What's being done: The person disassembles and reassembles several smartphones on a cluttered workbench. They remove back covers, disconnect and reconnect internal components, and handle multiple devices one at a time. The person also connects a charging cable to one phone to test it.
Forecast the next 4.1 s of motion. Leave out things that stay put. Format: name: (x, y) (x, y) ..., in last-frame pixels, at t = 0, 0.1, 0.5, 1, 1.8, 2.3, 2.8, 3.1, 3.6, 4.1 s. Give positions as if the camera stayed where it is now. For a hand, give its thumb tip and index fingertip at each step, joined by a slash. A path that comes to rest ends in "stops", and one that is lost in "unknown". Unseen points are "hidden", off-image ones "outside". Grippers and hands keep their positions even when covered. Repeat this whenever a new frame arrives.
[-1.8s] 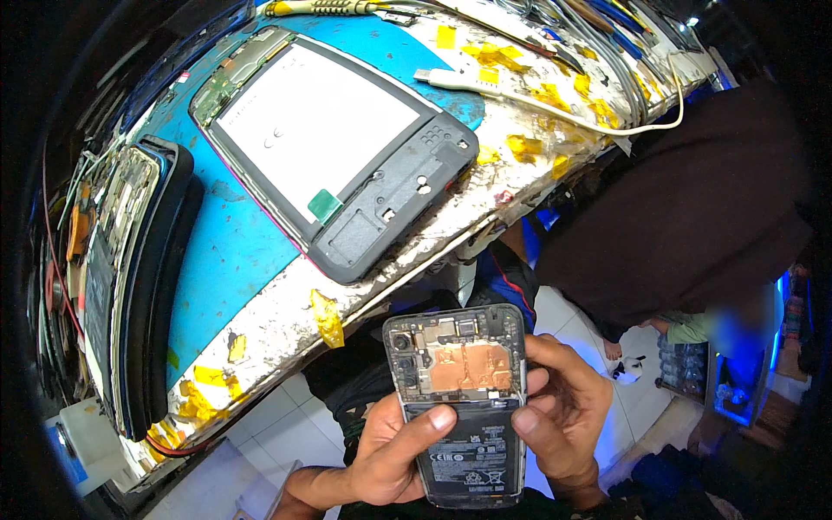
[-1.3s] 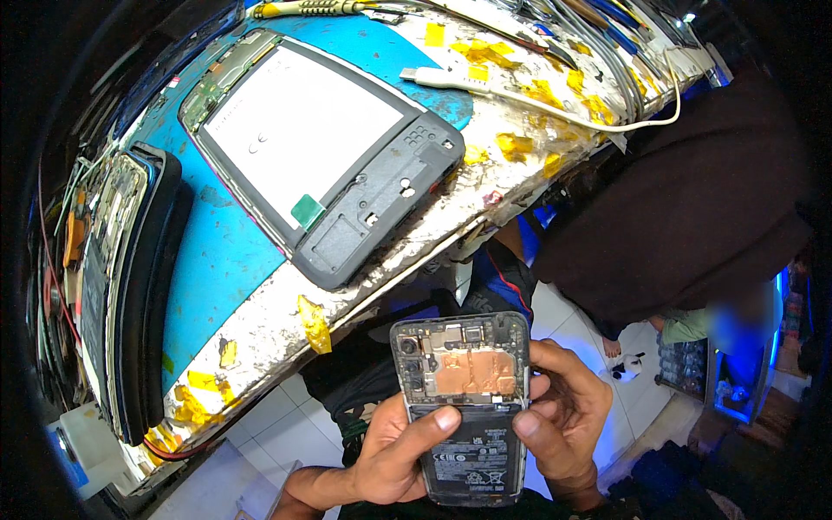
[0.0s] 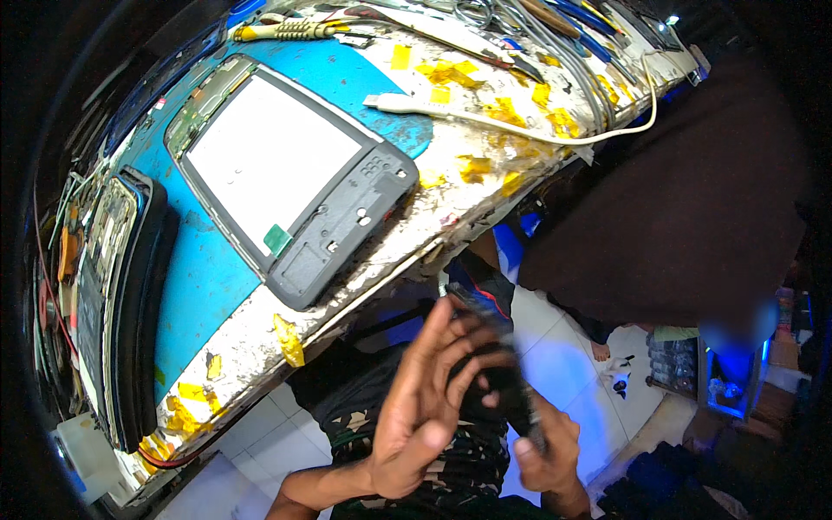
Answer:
black smartphone with exposed battery and copper shield: (501, 370) (508, 368) (491, 362) (484, 367) (485, 374) (490, 379) (491, 399) (490, 407) (484, 458) (474, 458)
left hand: (441, 419)/(444, 307) (471, 392)/(447, 305) (459, 354)/(471, 318) (448, 351)/(461, 317) (445, 339)/(464, 316) (457, 353)/(473, 326) (464, 399)/(478, 367) (467, 412)/(474, 378) (461, 507)/(481, 493) (450, 483)/(433, 462)
right hand: (506, 440)/(500, 381) (539, 423)/(504, 378) (543, 424)/(491, 370) (539, 438)/(484, 383) (539, 451)/(482, 385) (494, 462)/(489, 389) (480, 471)/(480, 410) (475, 471)/(480, 416) (492, 445)/(484, 434) (472, 452)/(475, 443)

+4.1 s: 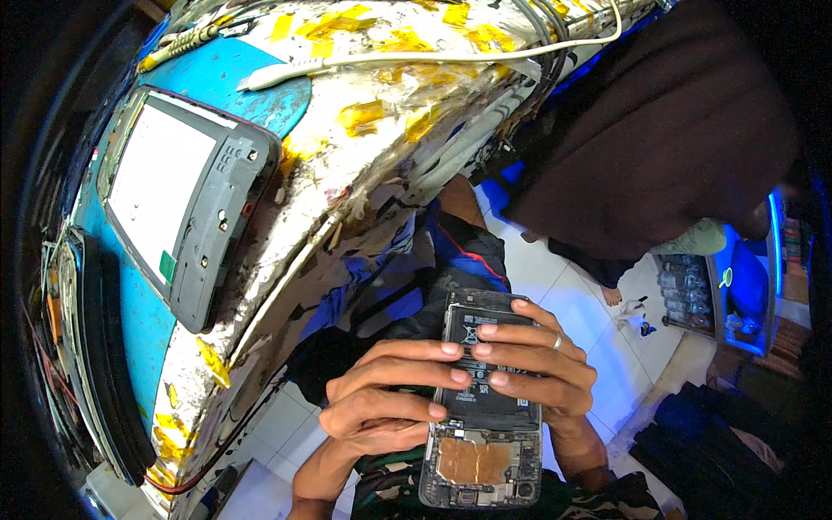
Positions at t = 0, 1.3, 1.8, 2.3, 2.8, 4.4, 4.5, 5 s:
black smartphone with exposed battery and copper shield: (486, 396) (415, 396) (438, 281) (437, 287) (441, 303) (439, 354) (439, 357) (434, 368)
left hand: (463, 430)/(438, 405) (427, 399)/(443, 343) (411, 264)/(452, 267) (414, 256)/(467, 265) (423, 284)/(465, 274) (457, 385)/(465, 335) (457, 387)/(464, 339) (454, 398)/(459, 360)
right hand: (486, 392)/(484, 378) (503, 427)/(500, 393) (500, 283)/(480, 243) (501, 293)/(479, 246) (496, 304)/(479, 262) (479, 324)/(486, 296) (479, 324)/(486, 297) (475, 340)/(485, 310)

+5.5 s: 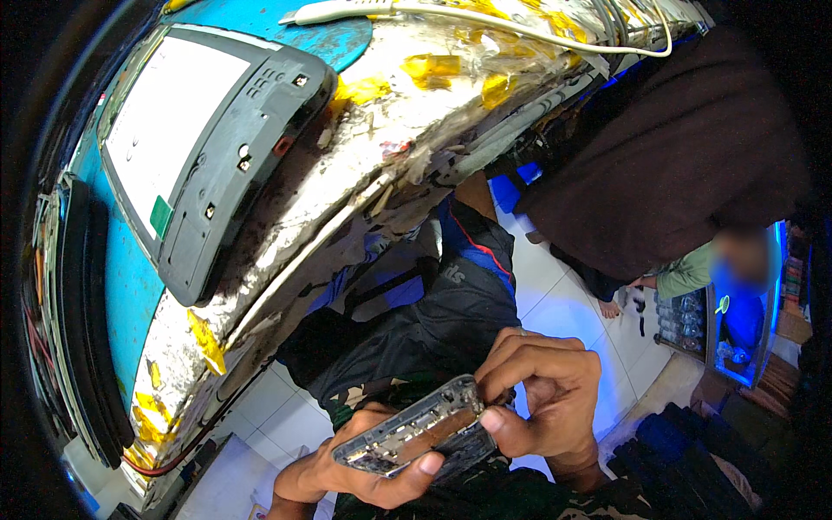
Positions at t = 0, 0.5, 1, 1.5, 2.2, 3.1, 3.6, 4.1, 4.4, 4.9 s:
black smartphone with exposed battery and copper shield: (421, 437) (422, 441) (418, 441) (416, 450) (415, 447) (411, 451) (413, 453) stops
left hand: (438, 463)/(446, 430) (435, 464)/(439, 438) (428, 466)/(436, 409) (419, 473)/(447, 422) (425, 474)/(426, 409) unknown
right hand: (468, 419)/(480, 396) (464, 428)/(481, 407) (456, 426)/(469, 405) (460, 441)/(462, 418) (456, 429)/(461, 403) (454, 432)/(459, 402) (456, 437)/(463, 409) (457, 434)/(466, 409) (463, 441)/(473, 421) (462, 441)/(478, 423)

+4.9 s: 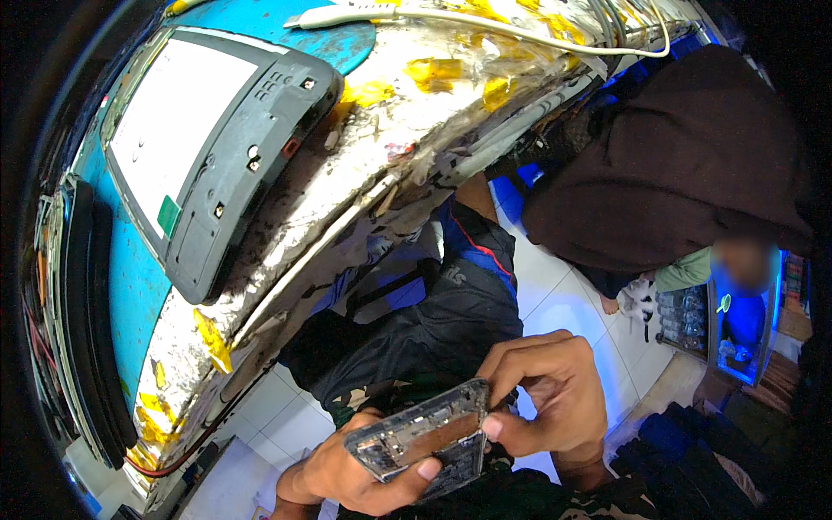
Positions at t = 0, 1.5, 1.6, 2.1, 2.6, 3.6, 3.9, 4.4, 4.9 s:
black smartphone with exposed battery and copper shield: (425, 443) (417, 439) (417, 439) (417, 441) (419, 443) (389, 441) (366, 439) (356, 438) (370, 443)
left hand: (413, 459)/(419, 408) (405, 459)/(412, 413) (406, 461)/(413, 414) (407, 464)/(407, 417) (410, 469)/(404, 420) (383, 462)/(383, 409) (373, 466)/(385, 405) (362, 462)/(389, 391) (374, 470)/(385, 393)
right hand: (470, 426)/(486, 407) (468, 427)/(474, 397) (469, 425)/(472, 397) (467, 421)/(474, 401) (469, 427)/(480, 408) (431, 424)/(439, 406) (401, 417)/(411, 398) (397, 416)/(398, 392) (411, 423)/(411, 398)

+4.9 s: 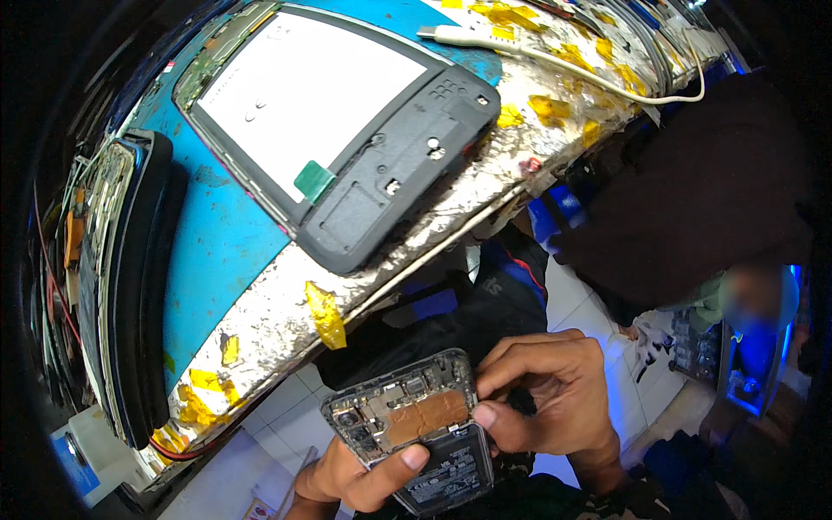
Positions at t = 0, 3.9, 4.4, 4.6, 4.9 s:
right hand: (466, 414)/(468, 391) (481, 422)/(488, 397) (476, 420)/(483, 395) stops

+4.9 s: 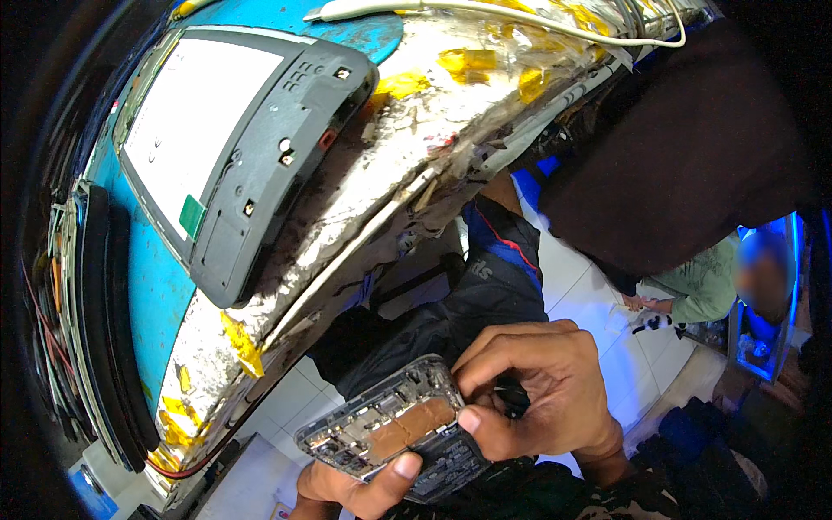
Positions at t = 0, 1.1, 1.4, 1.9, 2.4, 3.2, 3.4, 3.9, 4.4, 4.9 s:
black smartphone with exposed battery and copper shield: (400, 430) (428, 425) (427, 423) (432, 414) (379, 443) (392, 514) (369, 424) (378, 435) (394, 430) (356, 500)
left hand: (383, 457)/(370, 396) (441, 461)/(457, 393) (448, 464)/(457, 380) (438, 454)/(463, 348) (391, 485)/(356, 350) outside/(317, 504) (318, 462)/(286, 408) (319, 454)/(311, 401) (291, 442)/(329, 386) outside/(302, 510)
right hand: (452, 422)/(459, 394) (454, 418)/(487, 397) (462, 410)/(473, 391) (645, 387)/(533, 340) (508, 469)/(552, 378) (473, 433)/(449, 405) (459, 440)/(446, 394) (488, 448)/(463, 416) (525, 468)/(490, 430) (478, 465)/(433, 438)

